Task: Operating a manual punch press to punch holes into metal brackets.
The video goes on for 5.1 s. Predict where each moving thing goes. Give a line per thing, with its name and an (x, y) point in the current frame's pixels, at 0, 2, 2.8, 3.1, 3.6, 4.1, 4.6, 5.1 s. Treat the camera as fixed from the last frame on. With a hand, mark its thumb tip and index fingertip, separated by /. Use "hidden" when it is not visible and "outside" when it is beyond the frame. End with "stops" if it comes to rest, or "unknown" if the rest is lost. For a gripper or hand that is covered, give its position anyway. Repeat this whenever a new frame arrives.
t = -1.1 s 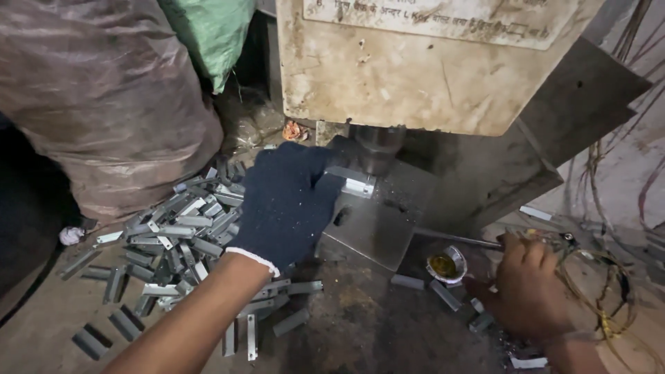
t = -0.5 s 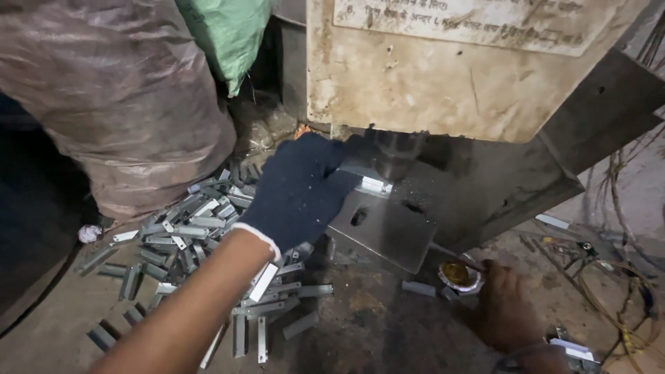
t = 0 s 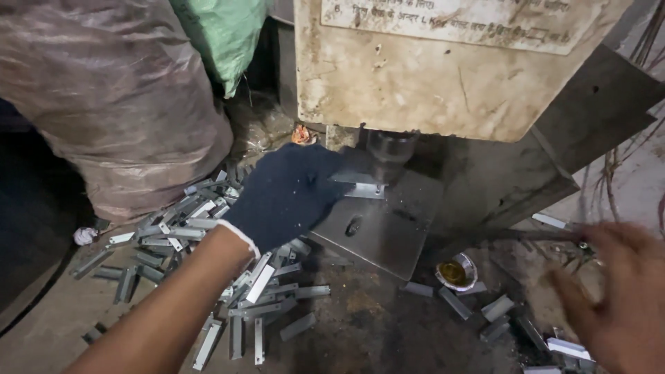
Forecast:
metal press lever: (540, 235) (540, 218) (497, 245) (492, 243) (473, 260) (472, 260) (522, 223) (536, 221)
metal angle bracket: hidden (394, 260) (358, 188) (356, 183) (358, 182) (358, 182) (353, 192) (367, 191)
left hand: (347, 186)/(342, 165) (363, 247)/(372, 229) (349, 193)/(341, 175) (348, 182)/(343, 164) (348, 177)/(348, 158) (352, 180)/(351, 161) (349, 205)/(346, 180) (351, 208)/(348, 192)
right hand: (555, 273)/(581, 240) (548, 312)/(552, 304) (494, 287)/(529, 242) (483, 288)/(525, 241) (463, 304)/(493, 259) (470, 303)/(488, 263) (528, 254)/(555, 220) (499, 288)/(514, 257)

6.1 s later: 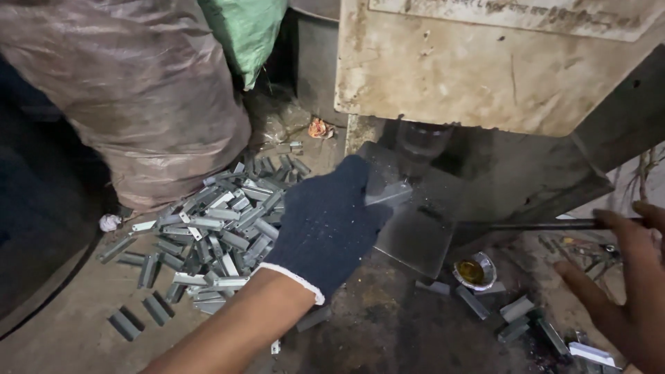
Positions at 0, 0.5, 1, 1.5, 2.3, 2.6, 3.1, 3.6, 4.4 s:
metal press lever: (561, 224) (523, 248) (500, 259) (494, 266) (555, 223) (559, 224) (554, 223) (523, 249) (494, 258)
metal angle bracket: (388, 195) (382, 177) (388, 183) (385, 183) (371, 186) (355, 186) (385, 188) (381, 186) (388, 183)
left hand: (385, 212)/(364, 178) (376, 183)/(369, 149) (382, 193)/(360, 171) (374, 184)/(359, 174) (361, 199)/(340, 152) (343, 183)/(329, 145) (397, 200)/(384, 146) (388, 192)/(383, 144) (390, 191)/(371, 175)
right hand: (568, 267)/(600, 214) (564, 305)/(604, 265) (490, 313)/(519, 283) (491, 307)/(515, 276) (572, 259)/(606, 233) (569, 260)/(600, 230) (565, 253)/(608, 219) (515, 293)/(567, 239) (476, 302)/(520, 252)

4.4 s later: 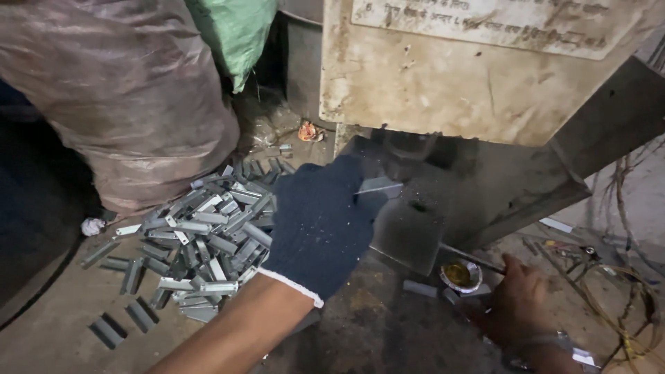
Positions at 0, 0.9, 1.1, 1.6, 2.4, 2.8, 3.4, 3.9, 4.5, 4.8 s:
metal press lever: (482, 263) (537, 246) (541, 245) (539, 245) (548, 232) (552, 229) (501, 256) (480, 267) (540, 235) (555, 228)
metal angle bracket: (377, 189) (378, 189) (378, 189) (378, 192) (380, 207) (387, 204) (378, 187) stops
left hand: (380, 197)/(361, 181) (381, 199)/(373, 164) (382, 195)/(376, 177) (372, 205)/(376, 172) (385, 205)/(370, 190) (389, 212)/(369, 212) (363, 183)/(359, 164) (363, 183)/(360, 166) (368, 189)/(382, 162) (369, 196)/(369, 166)
right hand: (465, 306)/(508, 257) (558, 275)/(592, 248) (574, 280)/(586, 253) (569, 270)/(601, 245) (570, 264)/(605, 245) (560, 259)/(604, 225) (501, 303)/(547, 258) (474, 312)/(502, 270) (562, 274)/(594, 240) (555, 279)/(584, 246)

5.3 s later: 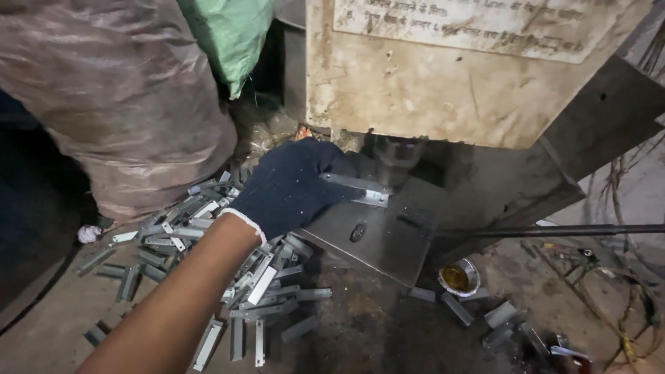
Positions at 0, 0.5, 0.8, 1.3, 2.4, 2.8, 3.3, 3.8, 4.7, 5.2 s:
metal press lever: (549, 231) (549, 231) (549, 231) (549, 231) (549, 231) (549, 231) (535, 240) (507, 259) (475, 274) (469, 273)
metal angle bracket: (357, 189) (318, 166) hidden hidden hidden hidden hidden hidden hidden hidden
metal angle bracket: hidden hidden hidden hidden (362, 192) (382, 216) (367, 202) (366, 194) (362, 186) (359, 183)
left hand: (357, 192)/(342, 172) (307, 179)/(308, 183) (228, 196)/(236, 203) (359, 286)/(377, 280) (347, 206)/(349, 192) (365, 233)/(371, 212) (351, 214)/(357, 194) (348, 195)/(359, 160) (341, 183)/(339, 160) (340, 181)/(322, 172)
right hand: (562, 341)/(575, 324) (563, 348)/(566, 329) (551, 343)/(548, 326) (480, 339)/(470, 320) (506, 301)/(514, 277) (507, 297)/(516, 278) (559, 275)/(588, 234) (555, 282)/(608, 231) (465, 321)/(499, 274) (467, 322)/(484, 276)

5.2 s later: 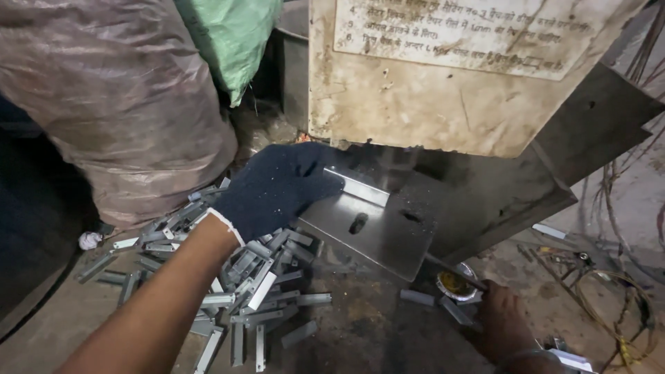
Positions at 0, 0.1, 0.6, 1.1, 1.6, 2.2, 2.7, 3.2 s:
metal press lever: (465, 277) (467, 279) (495, 269) (530, 236) (533, 237) (529, 245) (524, 254) (488, 266)
metal angle bracket: (357, 186) (360, 184) (358, 188) (356, 197) (358, 217) (355, 211) (357, 214) (355, 194)
left hand: (339, 184)/(322, 176) (340, 183)/(324, 177) (336, 184)/(340, 167) (339, 194)/(339, 178) (335, 210)/(339, 203) (340, 220)/(336, 217) (343, 221)/(334, 226) (334, 189)/(334, 175)
right hand: (464, 326)/(481, 280) (459, 331)/(480, 284) (510, 311)/(533, 278) (551, 268)/(577, 227) (540, 279)/(566, 252) (548, 273)/(580, 246) (543, 289)/(579, 248) (491, 313)/(531, 270)

